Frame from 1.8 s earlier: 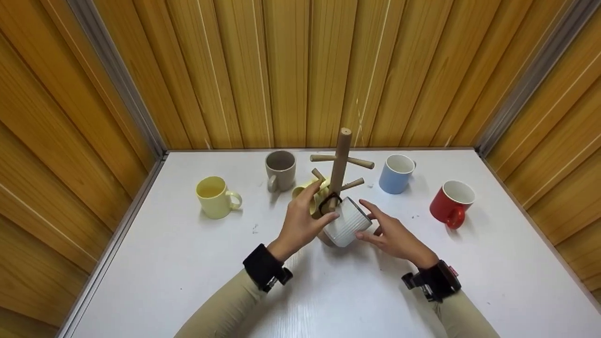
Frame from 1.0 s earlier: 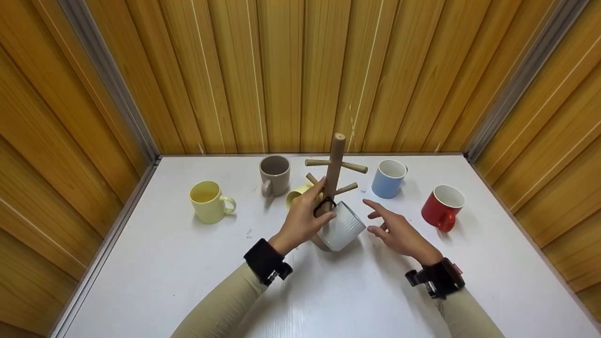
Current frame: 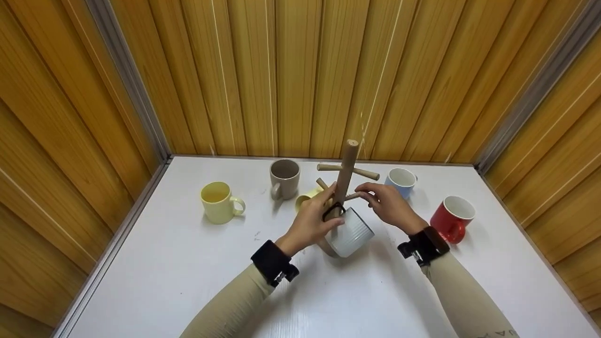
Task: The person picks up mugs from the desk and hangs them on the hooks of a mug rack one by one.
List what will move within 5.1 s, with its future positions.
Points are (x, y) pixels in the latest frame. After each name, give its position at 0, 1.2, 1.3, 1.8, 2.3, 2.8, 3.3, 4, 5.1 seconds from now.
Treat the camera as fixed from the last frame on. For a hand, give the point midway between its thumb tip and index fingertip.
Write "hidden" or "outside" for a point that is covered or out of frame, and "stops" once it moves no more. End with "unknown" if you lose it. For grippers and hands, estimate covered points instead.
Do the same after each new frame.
white ribbed mug with black handle: (349, 233) (345, 232) (345, 232) (337, 231) (331, 230) (326, 228) (322, 226) (317, 219) (320, 214)
pale yellow mug: (308, 200) (309, 198) (310, 197) (319, 194) (330, 193) (341, 193) (347, 198) (351, 202) (350, 207)
left hand: (345, 204) (342, 201) (341, 201) (332, 201) (325, 201) (319, 202) (317, 199) (323, 201) (332, 206)
right hand: (362, 197) (362, 201) (362, 201) (364, 206) (363, 212) (360, 217) (355, 220) (341, 223) (363, 193)

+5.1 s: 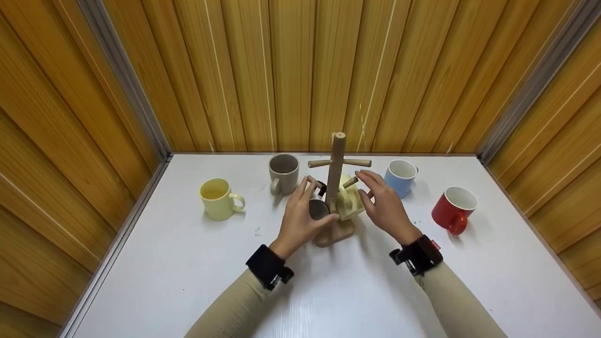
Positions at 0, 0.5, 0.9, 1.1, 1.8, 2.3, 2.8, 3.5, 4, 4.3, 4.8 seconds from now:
pale yellow mug: (218, 199) (218, 199) (218, 199) (218, 199) (218, 199) (218, 199) (218, 199) (222, 197) (223, 197) (224, 199) (232, 204)
left hand: (331, 200) (330, 199) (330, 200) (329, 200) (284, 192) (251, 191) (238, 193) (233, 191) stops
right hand: (362, 186) (359, 188) (359, 188) (358, 188) (372, 192) (380, 199) (385, 206) (387, 211) stops

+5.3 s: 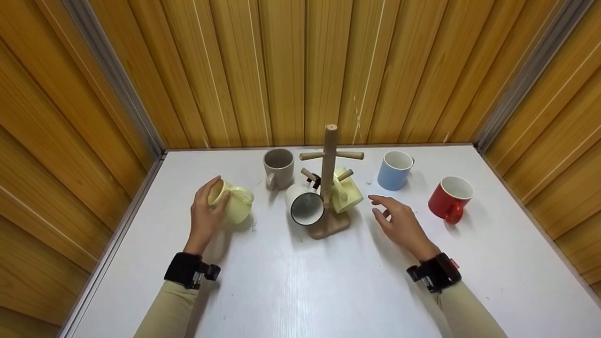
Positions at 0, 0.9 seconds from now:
pale yellow mug: (233, 202) (267, 223)
left hand: (228, 188) (256, 206)
right hand: (376, 207) (355, 212)

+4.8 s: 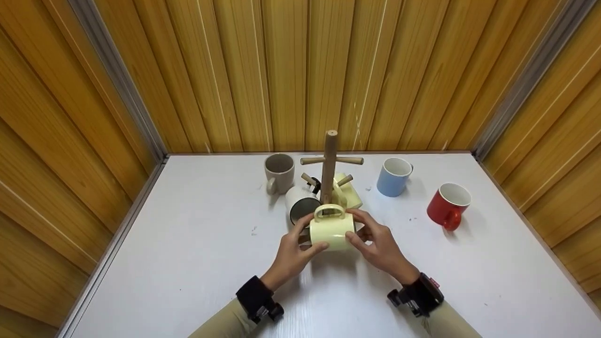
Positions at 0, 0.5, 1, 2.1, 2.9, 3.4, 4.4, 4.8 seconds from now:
left hand: (327, 232) (325, 227) (322, 225) (321, 221) (321, 221) (318, 220) (330, 198) (335, 193)
right hand: (351, 226) (349, 222) (349, 219) (347, 219) (346, 219) (344, 222) (359, 204) (359, 196)

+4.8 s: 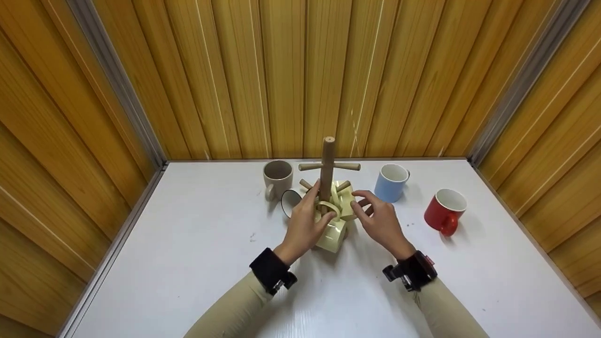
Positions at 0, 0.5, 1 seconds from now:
right hand: (356, 202) (348, 185) (346, 190)

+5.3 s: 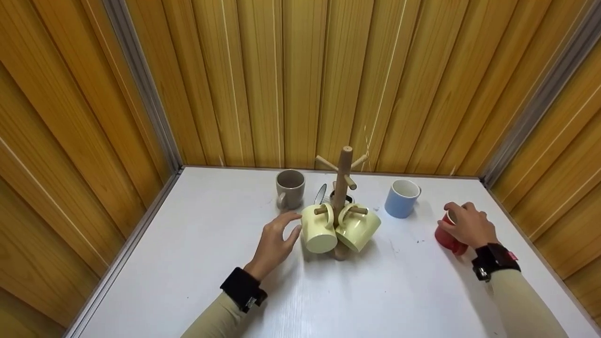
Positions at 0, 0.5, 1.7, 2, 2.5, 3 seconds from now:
red mug: (453, 233) (453, 235) (425, 228) (414, 231) (394, 236) (372, 240)
right hand: (446, 220) (448, 222) (433, 216) (422, 219) (404, 224) (381, 227)

